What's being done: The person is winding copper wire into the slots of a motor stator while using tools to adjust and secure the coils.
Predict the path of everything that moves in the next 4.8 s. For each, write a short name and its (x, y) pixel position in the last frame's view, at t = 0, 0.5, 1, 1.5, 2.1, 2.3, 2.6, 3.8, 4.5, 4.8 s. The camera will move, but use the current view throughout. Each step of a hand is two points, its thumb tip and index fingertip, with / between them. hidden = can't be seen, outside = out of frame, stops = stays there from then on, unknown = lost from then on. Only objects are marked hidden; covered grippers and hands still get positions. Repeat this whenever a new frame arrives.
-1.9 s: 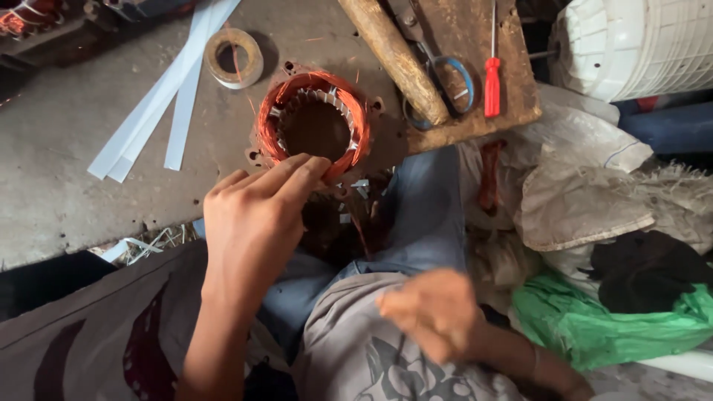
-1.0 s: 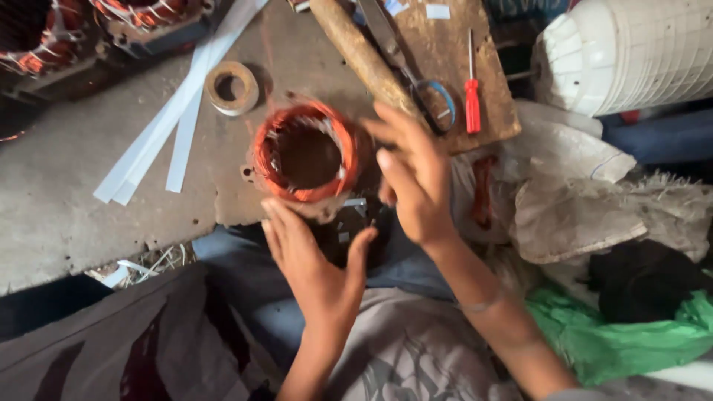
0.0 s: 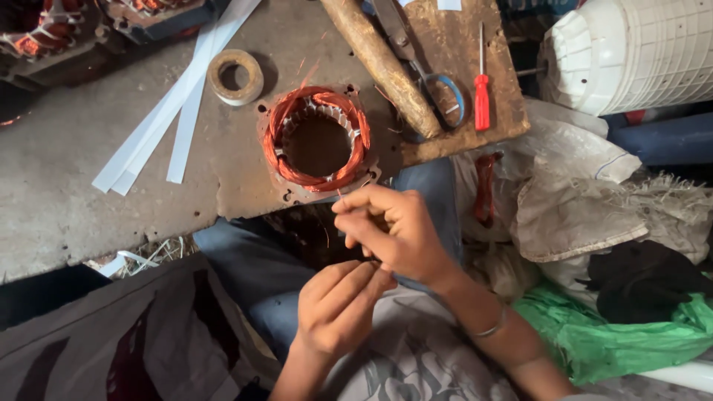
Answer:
motor stator with copper coils: (316, 140) (316, 140) (316, 140) (316, 140) (315, 138) (302, 139) (297, 143) (307, 138) stops
left hand: (373, 270)/(376, 259) (322, 196)/(298, 190) (322, 186)/(301, 191) (291, 279)/(306, 301) (356, 190)/(349, 146) (313, 202)/(336, 158) (325, 197)/(344, 167) (304, 195)/(320, 168) (298, 156)/(319, 142) (311, 199)/(331, 186)
right hand: (352, 214)/(344, 210) (391, 244)/(377, 237) (409, 243)/(408, 251) (380, 178)/(388, 159) (407, 175)/(407, 147) (382, 155)/(381, 134) (400, 211)/(403, 214) (420, 267)/(412, 269) (395, 182)/(397, 169) (502, 189)/(503, 184)

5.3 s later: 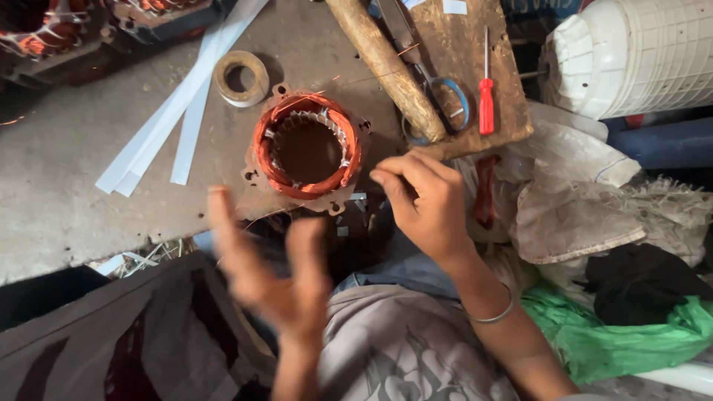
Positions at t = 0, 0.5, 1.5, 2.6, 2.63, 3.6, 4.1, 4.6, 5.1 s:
motor stator with copper coils: (308, 146) (322, 142) (329, 136) stops
red-handled screwdriver: (486, 88) (486, 88) (486, 88) (486, 88) (486, 88) (485, 79) (524, 156) (412, 217) (408, 213)
left hand: (297, 216)/(217, 206) (334, 202)/(243, 162) (352, 205)/(343, 200) (352, 209)/(338, 206) (355, 211)/(343, 207) (390, 206)/(382, 187) (396, 251)/(393, 245) (406, 252)/(394, 242) (407, 253)/(393, 242)
right hand: (380, 171)/(383, 168) (385, 228)/(383, 229) (386, 241)/(386, 241) (385, 189)/(390, 183) (379, 190)/(385, 185) (492, 86)/(505, 84) (516, 147)/(526, 141) (406, 216)/(394, 195) (407, 210)/(394, 192)

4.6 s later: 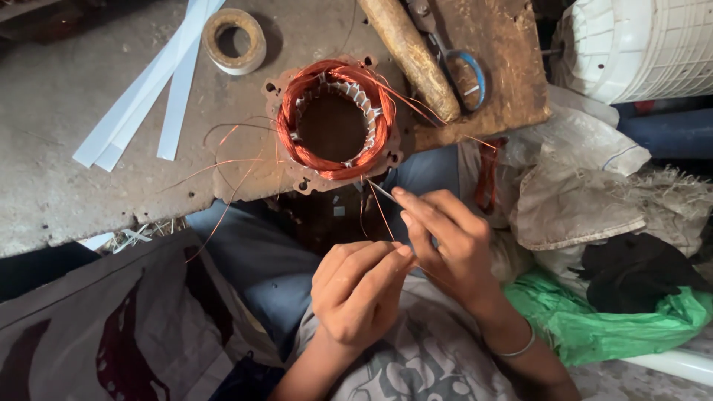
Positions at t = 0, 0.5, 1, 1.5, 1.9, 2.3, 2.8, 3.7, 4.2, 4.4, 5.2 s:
red-handled screwdriver: (419, 215) (415, 211) (424, 176) (423, 181) (425, 176) (422, 161) (418, 159) (415, 150) (515, 181) (504, 202) (544, 74)
left hand: (413, 255)/(401, 245) (414, 257)/(401, 246) (330, 213)/(322, 194) (378, 203)/(369, 197) (367, 214)/(360, 206) (319, 195)/(317, 186) (316, 194)/(315, 188) (317, 194)/(314, 190) (370, 180)/(354, 181) (367, 178)/(356, 178) (362, 188)/(350, 187)
right hand: (411, 211)/(400, 189) (412, 206)/(400, 186) (426, 178)/(409, 173) (422, 180)/(405, 169) (415, 174)/(404, 167) (430, 161)/(412, 161) (430, 157)/(410, 161) (423, 155)/(410, 155) (506, 177)/(505, 167) (493, 197)/(494, 188) (526, 65)/(528, 62)

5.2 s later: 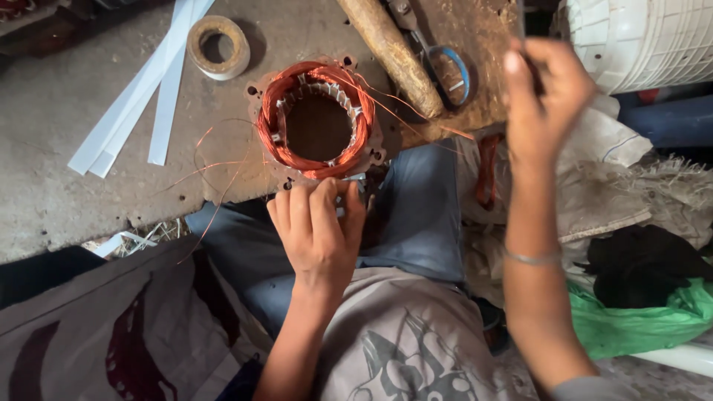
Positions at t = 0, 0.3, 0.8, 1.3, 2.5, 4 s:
red-handled screwdriver: (527, 60) (487, 52) (470, 36) (473, 37) (472, 39) (466, 37)
left hand: (350, 181)/(336, 181) (360, 187)/(339, 187) (354, 184)/(337, 182) (354, 185)/(336, 181) (354, 189)/(338, 182) (337, 191)/(327, 179)
right hand: (511, 52)/(514, 50) (481, 46)/(484, 36) (470, 41)/(475, 16) (473, 43)/(477, 25) (468, 43)/(474, 30) (370, 149)/(390, 127)

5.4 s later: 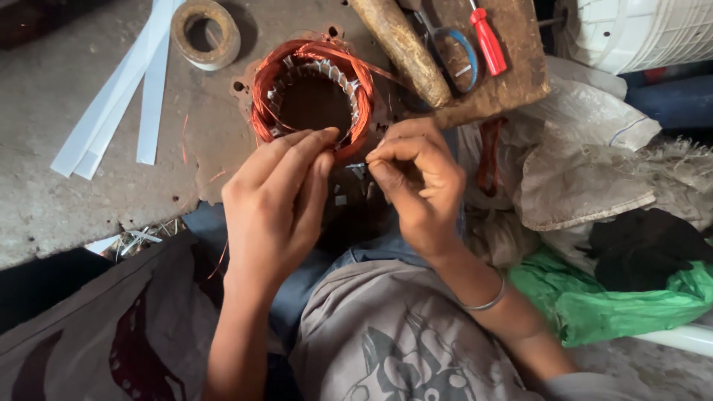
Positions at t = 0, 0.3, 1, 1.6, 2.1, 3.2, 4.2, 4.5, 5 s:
motor stator with copper coils: (312, 100) (309, 100) (308, 99) (308, 108) (303, 111) (333, 140) stops
left hand: (329, 155)/(328, 137) (335, 159)/(333, 131) (336, 156)/(330, 131) (301, 122)/(295, 113) (322, 125)/(315, 117) (369, 195)/(352, 168) (385, 229)/(377, 205) (417, 296)/(416, 281) (408, 328)/(383, 310)
right hand: (375, 161)/(376, 159) (355, 166)/(357, 157) (376, 165)/(373, 163) (372, 165)/(383, 142) (368, 136)/(378, 133) (397, 187)/(404, 184) (399, 200)/(408, 197) (387, 195)/(394, 188) (387, 199)/(392, 193)

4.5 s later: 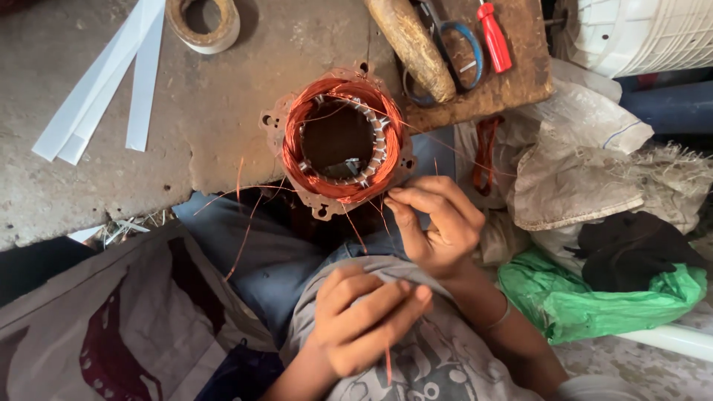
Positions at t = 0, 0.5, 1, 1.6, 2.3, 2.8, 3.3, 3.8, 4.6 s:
left hand: (423, 303)/(425, 289) (416, 338)/(393, 320) (282, 316)/(256, 318) (369, 250)/(341, 234) (357, 226)/(363, 221) (362, 213)/(360, 212) (358, 212)/(359, 207) (369, 195)/(369, 192) (365, 204)/(364, 194)
right hand: (392, 196)/(401, 189) (393, 200)/(398, 194) (407, 197)/(417, 189) (390, 203)/(394, 199) (398, 200)/(385, 200) (391, 195)/(391, 192) (396, 203)/(403, 200) (404, 198)/(406, 198) (378, 215)/(379, 203)

